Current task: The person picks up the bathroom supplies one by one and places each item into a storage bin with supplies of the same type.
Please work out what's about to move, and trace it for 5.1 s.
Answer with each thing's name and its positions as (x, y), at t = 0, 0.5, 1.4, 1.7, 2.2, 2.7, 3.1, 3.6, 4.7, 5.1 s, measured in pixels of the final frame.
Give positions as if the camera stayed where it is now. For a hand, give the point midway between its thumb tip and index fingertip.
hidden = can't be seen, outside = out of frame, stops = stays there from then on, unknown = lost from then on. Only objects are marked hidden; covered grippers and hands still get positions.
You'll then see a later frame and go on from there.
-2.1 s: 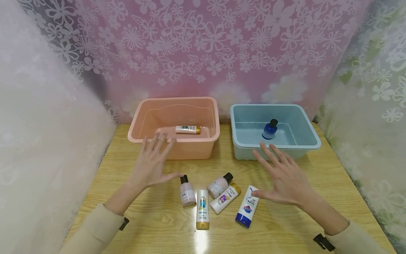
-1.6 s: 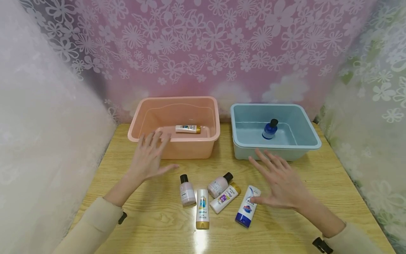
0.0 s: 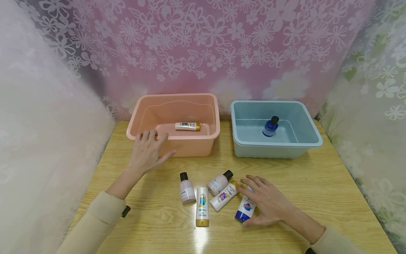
white bottle with blue cap: (247, 204) (247, 204) (248, 204) (248, 204) (250, 203) (250, 203) (252, 200) (253, 195) (252, 178) (252, 173)
right hand: (243, 204) (242, 207) (245, 212) (245, 212) (247, 212) (247, 211) (249, 209) (250, 203) (251, 188) (250, 183)

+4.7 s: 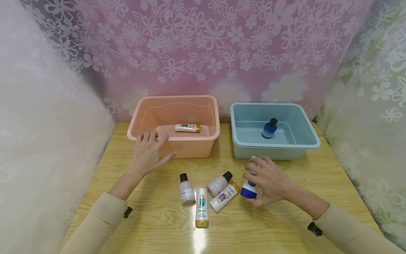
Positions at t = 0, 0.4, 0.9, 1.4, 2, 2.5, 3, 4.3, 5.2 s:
white bottle with blue cap: (252, 179) (252, 173) (253, 165) (252, 155) (256, 144) (257, 139) (260, 133) (268, 126) (273, 128)
right hand: (250, 189) (250, 183) (251, 175) (251, 165) (254, 153) (255, 147) (257, 140) (265, 130) (271, 131)

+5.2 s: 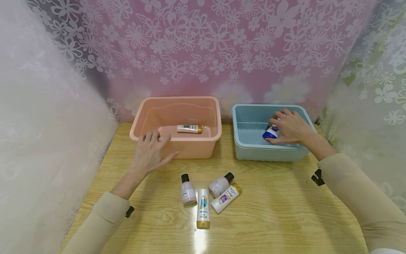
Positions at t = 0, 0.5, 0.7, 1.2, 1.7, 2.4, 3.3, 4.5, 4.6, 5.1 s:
white bottle with blue cap: (275, 129) (277, 131) (277, 132) (278, 135) (279, 139) stops
right hand: (273, 133) (275, 135) (276, 135) (276, 137) (277, 132) (277, 131) (272, 132) (259, 140) (258, 141) (252, 145)

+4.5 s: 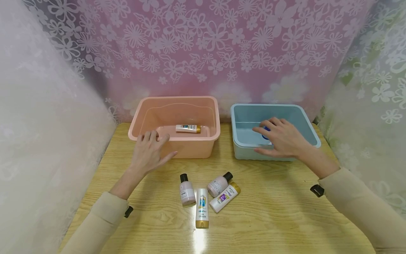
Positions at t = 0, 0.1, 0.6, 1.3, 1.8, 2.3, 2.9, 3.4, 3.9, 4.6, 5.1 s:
right hand: (258, 140) (257, 140) (251, 145) (242, 154) (235, 163) (230, 170) (226, 179) (222, 186) (220, 189) (217, 188) (217, 187)

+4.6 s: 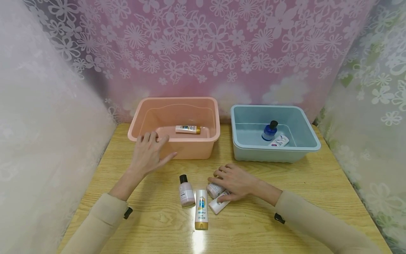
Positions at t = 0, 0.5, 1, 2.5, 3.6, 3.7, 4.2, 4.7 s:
pink bottle with black cap: (218, 187) (218, 186) (218, 187) (216, 183) (215, 177) (215, 177) (215, 171) (214, 166)
right hand: (217, 189) (216, 188) (215, 188) (214, 187) (214, 182) (213, 180) (215, 174) (214, 170)

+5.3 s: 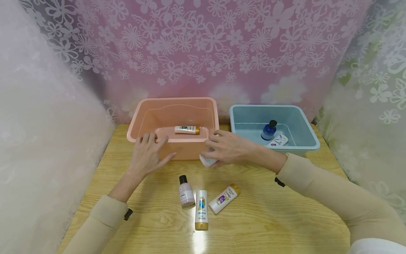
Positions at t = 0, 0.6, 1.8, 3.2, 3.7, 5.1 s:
pink bottle with black cap: (211, 157) (208, 144) (204, 131) (201, 128) stops
right hand: (211, 161) (207, 148) (204, 133) (201, 129) stops

